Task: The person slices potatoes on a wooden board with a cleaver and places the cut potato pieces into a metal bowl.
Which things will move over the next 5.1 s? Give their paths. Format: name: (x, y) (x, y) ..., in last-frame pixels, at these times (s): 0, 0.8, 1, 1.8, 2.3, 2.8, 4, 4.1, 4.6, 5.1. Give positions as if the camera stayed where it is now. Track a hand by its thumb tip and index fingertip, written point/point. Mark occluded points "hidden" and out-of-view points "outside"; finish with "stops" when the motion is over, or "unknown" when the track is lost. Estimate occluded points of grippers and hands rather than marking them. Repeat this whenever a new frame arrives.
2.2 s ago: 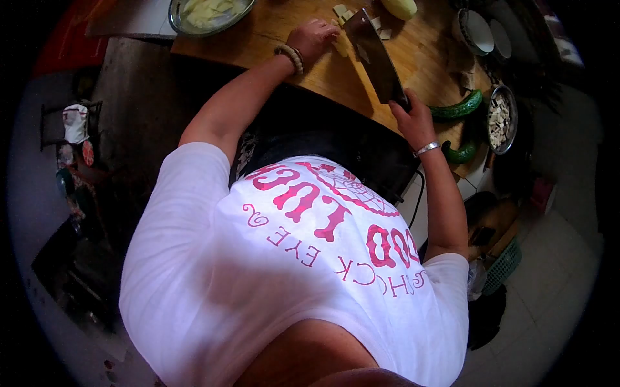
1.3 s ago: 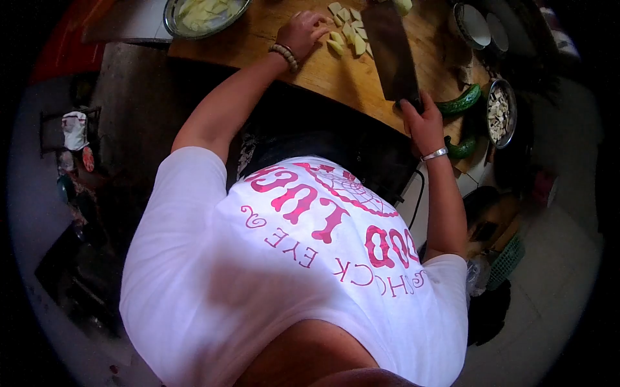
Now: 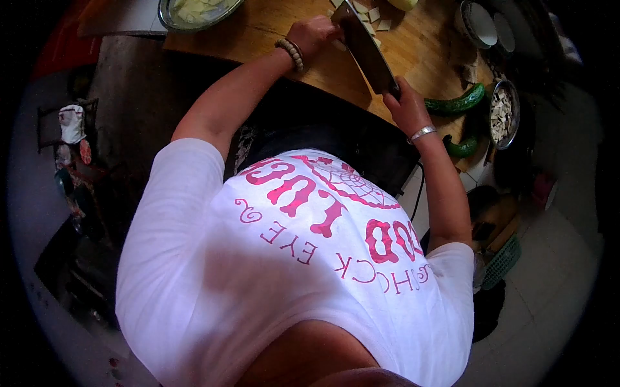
steel cleaver: (364, 47) (371, 58) (368, 55) (357, 47) (362, 51) (357, 41) (400, 105) (394, 104) (392, 88) (381, 90)
bunch of potato slices: (362, 23) (362, 23) (362, 23) (362, 23) (362, 23) (362, 23) (405, 53) (408, 57) (398, 68) (397, 65)
left hand: (336, 34)/(338, 31) (333, 45)/(336, 40) (331, 44)/(336, 39) (329, 42)/(339, 41) (333, 47)/(339, 41) (329, 43)/(340, 41) (390, 33)/(387, 15) (392, 46)/(391, 27) (398, 60)/(403, 54) (391, 64)/(393, 48)
right hand: (384, 96)/(392, 88) (399, 107)/(404, 97) (402, 103)/(407, 92) (376, 91)/(385, 82) (382, 95)/(387, 90) (374, 83)/(381, 80) (388, 137)/(382, 139) (378, 132)/(372, 133) (375, 112)/(368, 116) (367, 117)/(360, 122)

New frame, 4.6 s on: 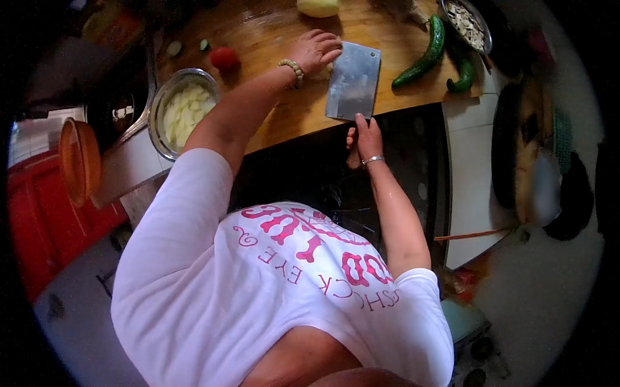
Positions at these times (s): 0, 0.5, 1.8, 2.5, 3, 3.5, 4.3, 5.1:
steel cleaver: (354, 81) (345, 91) (328, 101) (228, 131) (330, 75) (334, 72) (424, 53) (369, 45)
bunch of potato slices: (327, 64) (323, 64) (313, 67) (184, 113) (188, 120) stops
peeled potato: (318, 6) (318, 6) (318, 6) (318, 6) (318, 6) (318, 6) (328, 17) (313, 55)
left hand: (337, 54)/(339, 44) (333, 63)/(323, 48) (320, 69)/(312, 57) (189, 110)/(182, 106) (285, 50)/(279, 42) (276, 47)/(274, 44) (329, 23)/outside (324, 52)/(308, 39)
right hand: (357, 113)/(357, 121) (353, 124)/(353, 132) (339, 136)/(340, 143) (264, 143)/(276, 145) (351, 103)/(356, 111) (358, 101)/(362, 108) (443, 106)/(446, 104) (396, 89)/(400, 80)

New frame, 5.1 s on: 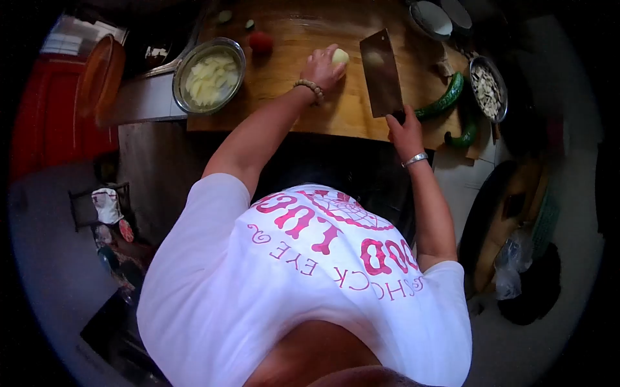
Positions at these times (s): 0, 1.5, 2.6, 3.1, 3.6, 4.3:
steel cleaver: (381, 74) (349, 52) (325, 51) (329, 58) (341, 55) (346, 81)
peeled potato: (336, 60) (329, 63) (325, 63) (325, 65) (313, 69) (315, 78)
left hand: (344, 64)/(336, 48) (335, 55)/(319, 46) (324, 53)/(315, 50) (323, 52)/(315, 46) (314, 60)/(305, 48) (313, 99)/(319, 90)
right hand: (388, 116)/(394, 110) (353, 86)/(361, 77) (331, 93)/(342, 85) (341, 98)/(350, 88) (357, 92)/(365, 82) (380, 117)/(377, 100)

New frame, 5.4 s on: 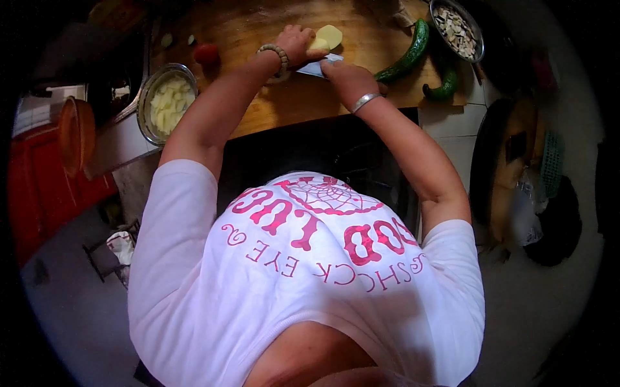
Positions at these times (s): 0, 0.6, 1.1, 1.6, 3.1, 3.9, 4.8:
steel cleaver: (318, 67) (370, 104) (343, 79) (283, 88) (296, 88) (317, 71) (335, 91)
peeled potato: hidden (268, 67) (268, 67) (254, 76) (260, 76) (262, 74) (292, 71)
peeled potato half: (328, 38) (333, 37) (303, 18) stops
left hand: (322, 55)/(312, 34) (333, 49)/(328, 27) (270, 51)/(255, 37) (261, 76)/(253, 70) (270, 75)/(260, 60) (287, 73)/(273, 54) (299, 62)/(304, 51)
right hand: (336, 76)/(331, 69) (420, 141)/(407, 122) (365, 130)/(367, 111) (294, 134)/(300, 118) (305, 132)/(310, 119) (331, 113)/(335, 107) (387, 120)/(384, 108)

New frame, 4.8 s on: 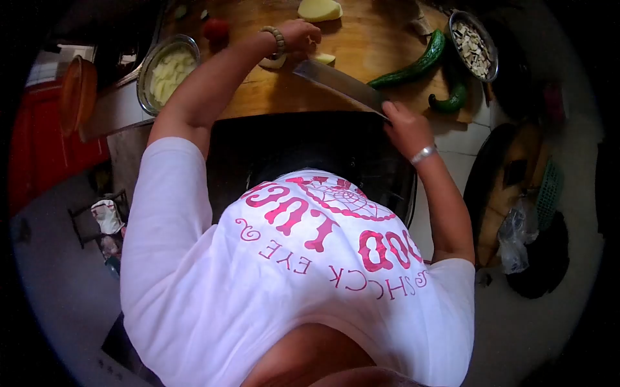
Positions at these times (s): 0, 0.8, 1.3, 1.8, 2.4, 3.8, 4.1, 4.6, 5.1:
steel cleaver: (341, 85) (394, 60) (337, 40) (314, 44) (276, 33) (253, 17) (257, 16) (248, 14) (242, 15)
peeled potato: (300, 58) (290, 56) (283, 55) (284, 53) (268, 49) (263, 38) (263, 40) (260, 39) (256, 39)
left hand: (309, 51)/(316, 42) (286, 64)/(305, 56) (295, 62)/(268, 45) (281, 64)/(275, 41) (271, 58)/(270, 42) (262, 46)/(262, 32) (261, 50)/(257, 36) (255, 47)/(254, 31) (253, 47)/(252, 32)
right hand: (390, 122)/(388, 110) (419, 118)/(422, 106) (377, 79)/(379, 64) (354, 74)/(354, 59) (325, 48)/(321, 36) (302, 27)/(295, 15) (297, 32)/(296, 25) (291, 24)/(290, 15) (285, 26)/(285, 15)

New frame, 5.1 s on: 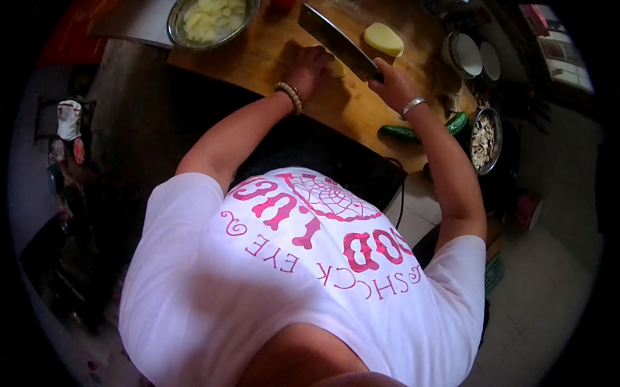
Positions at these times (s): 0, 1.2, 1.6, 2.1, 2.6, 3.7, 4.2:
steel cleaver: (337, 43) (322, 44) (323, 44) (327, 44) (314, 46) (312, 44) (322, 46)
peeled potato: (332, 67) (326, 68) (325, 68) (321, 69) (318, 70) (315, 69) (313, 64)
left hand: (327, 73)/(333, 58) (319, 70)/(324, 57) (317, 70)/(321, 57) (316, 67)/(320, 56) (314, 71)/(316, 59) (313, 68)/(315, 57) (309, 68)/(310, 53)
right hand: (369, 81)/(373, 68) (353, 81)/(357, 65) (357, 83)/(361, 68) (353, 78)/(356, 62) (344, 77)/(345, 62) (341, 79)/(343, 64) (343, 80)/(344, 68)

